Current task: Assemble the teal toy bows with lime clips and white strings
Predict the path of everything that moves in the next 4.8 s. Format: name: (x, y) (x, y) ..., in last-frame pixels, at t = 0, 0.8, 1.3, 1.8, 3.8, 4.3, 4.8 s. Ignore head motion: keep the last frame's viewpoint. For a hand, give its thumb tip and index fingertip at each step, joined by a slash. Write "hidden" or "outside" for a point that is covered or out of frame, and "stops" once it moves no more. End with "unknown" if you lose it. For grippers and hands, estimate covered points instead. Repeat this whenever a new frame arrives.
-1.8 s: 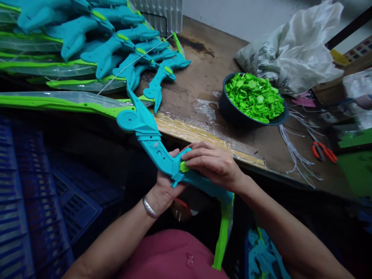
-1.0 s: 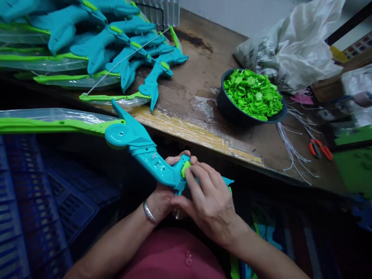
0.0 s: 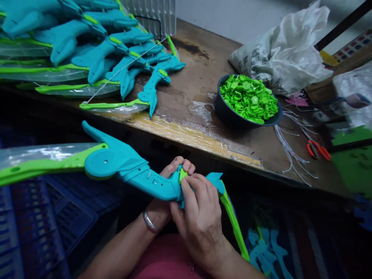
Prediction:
teal and lime toy bow: (176, 186) (176, 184) (190, 176) (162, 146) hidden hidden (185, 208)
lime plastic clip: (183, 175) (184, 176) (197, 168) (162, 142) hidden hidden (181, 205)
right hand: (175, 198)/(179, 180) (177, 195)/(181, 179) (186, 195)/(192, 174) (269, 173)/(267, 169) (227, 217)/(214, 193) (277, 172)/(281, 172) (271, 188)/(263, 187)

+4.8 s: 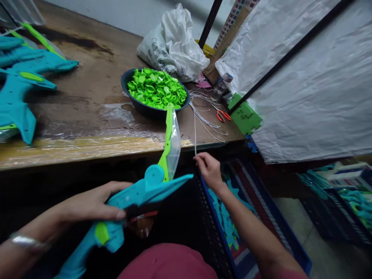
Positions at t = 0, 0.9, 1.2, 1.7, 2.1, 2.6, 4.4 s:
teal and lime toy bow: (109, 232) (114, 263) (112, 270) (131, 238) (133, 236) (133, 235) (143, 221)
lime plastic clip: (102, 232) (108, 268) (107, 276) hidden hidden hidden (143, 229)
white string: (195, 132) (180, 175) (174, 192) (183, 191) (183, 193) (182, 193) (168, 180)
left hand: (109, 206)/(138, 189) (131, 258)/(136, 245) (129, 259)/(137, 238) (128, 246)/(134, 226) (127, 245)/(133, 225) (128, 247)/(134, 228) outside

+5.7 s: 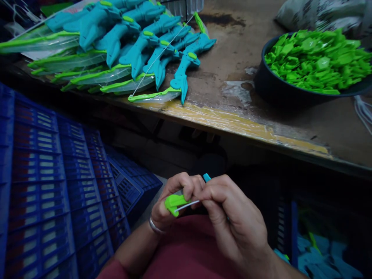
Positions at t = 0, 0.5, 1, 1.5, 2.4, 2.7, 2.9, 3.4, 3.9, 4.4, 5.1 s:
teal and lime toy bow: (174, 203) (182, 191) (270, 236) (231, 230) (219, 224) (231, 222) (230, 222) (230, 222) (225, 224) (256, 225) (257, 226)
white string: (189, 205) (175, 202) (286, 216) (280, 215) (271, 204) (275, 204) (275, 203) (274, 203) (270, 200) (269, 200) (267, 200)
left hand: (163, 210)/(185, 201) (168, 187)/(190, 189) (185, 169)/(193, 176) (196, 175)/(199, 176) (195, 174)/(197, 179) (200, 174)/(199, 181) (202, 174)/(200, 181) (202, 177)/(200, 179) (202, 173)/(199, 180) stops
right hand: (207, 197)/(198, 204) (198, 197)/(186, 201) (195, 179)/(188, 174) (218, 169)/(212, 173) (201, 175)/(201, 180) (207, 175)/(206, 181) (208, 180)/(203, 187) (206, 172)/(206, 178) (208, 179)/(202, 179) (206, 178)/(202, 179) (205, 181)/(199, 177)

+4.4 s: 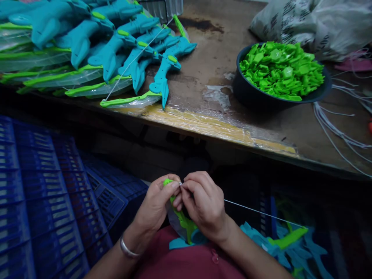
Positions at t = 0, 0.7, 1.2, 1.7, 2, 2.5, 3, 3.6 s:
teal and lime toy bow: (232, 234) (234, 235) (236, 236) (236, 236) (237, 235) (186, 228) (218, 249) (227, 248)
white string: (244, 207) (242, 207) (241, 207) (242, 208) (242, 208) (255, 223) (255, 222) (253, 219)
left hand: (181, 181)/(180, 189) (182, 181)/(178, 190) (181, 181)/(179, 187) (182, 183)/(179, 191) (182, 182)/(178, 191) (187, 183)/(181, 192) (187, 187)/(183, 194) (187, 188)/(180, 197)
right hand: (186, 187)/(182, 189) (185, 191)/(179, 187) (185, 184)/(184, 187) (188, 185)/(187, 191) (185, 188)/(185, 182) (194, 190)/(193, 198) (192, 192)/(191, 192) (208, 176)/(203, 181)

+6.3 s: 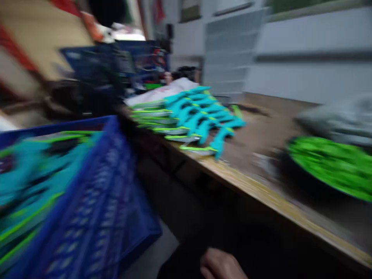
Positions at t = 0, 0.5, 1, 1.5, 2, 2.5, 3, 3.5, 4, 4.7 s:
teal and lime toy bow: hidden hidden (219, 136) (226, 172) (243, 195) (267, 213) (274, 213) (281, 217) (280, 234) (267, 222)
lime plastic clip: hidden hidden hidden hidden (269, 207) (276, 213) (283, 220) (292, 227) (278, 241) (264, 224)

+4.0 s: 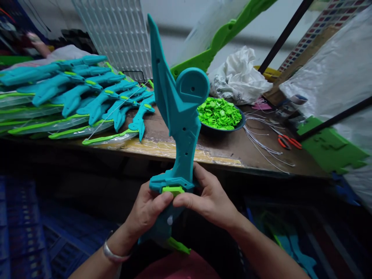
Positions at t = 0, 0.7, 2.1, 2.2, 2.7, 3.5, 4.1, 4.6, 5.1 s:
teal and lime toy bow: (174, 184) (173, 179) (157, 167) (159, 167) (170, 169) (176, 171) (175, 174) (178, 178) (172, 169)
lime plastic clip: (173, 191) (170, 182) hidden hidden hidden hidden hidden hidden hidden
lime plastic clip: hidden hidden hidden hidden (194, 155) (182, 175) (181, 177) (181, 182) (175, 171)
left hand: (169, 190)/(177, 185) (173, 181)/(180, 178) (157, 167)/(157, 159) (158, 168)/(158, 160) (173, 173)/(166, 162) (181, 178)/(176, 164) (181, 180)/(176, 167) (179, 184)/(176, 172) (175, 171)/(171, 163)
right hand: (171, 200)/(174, 173) (170, 184)/(172, 172) unknown

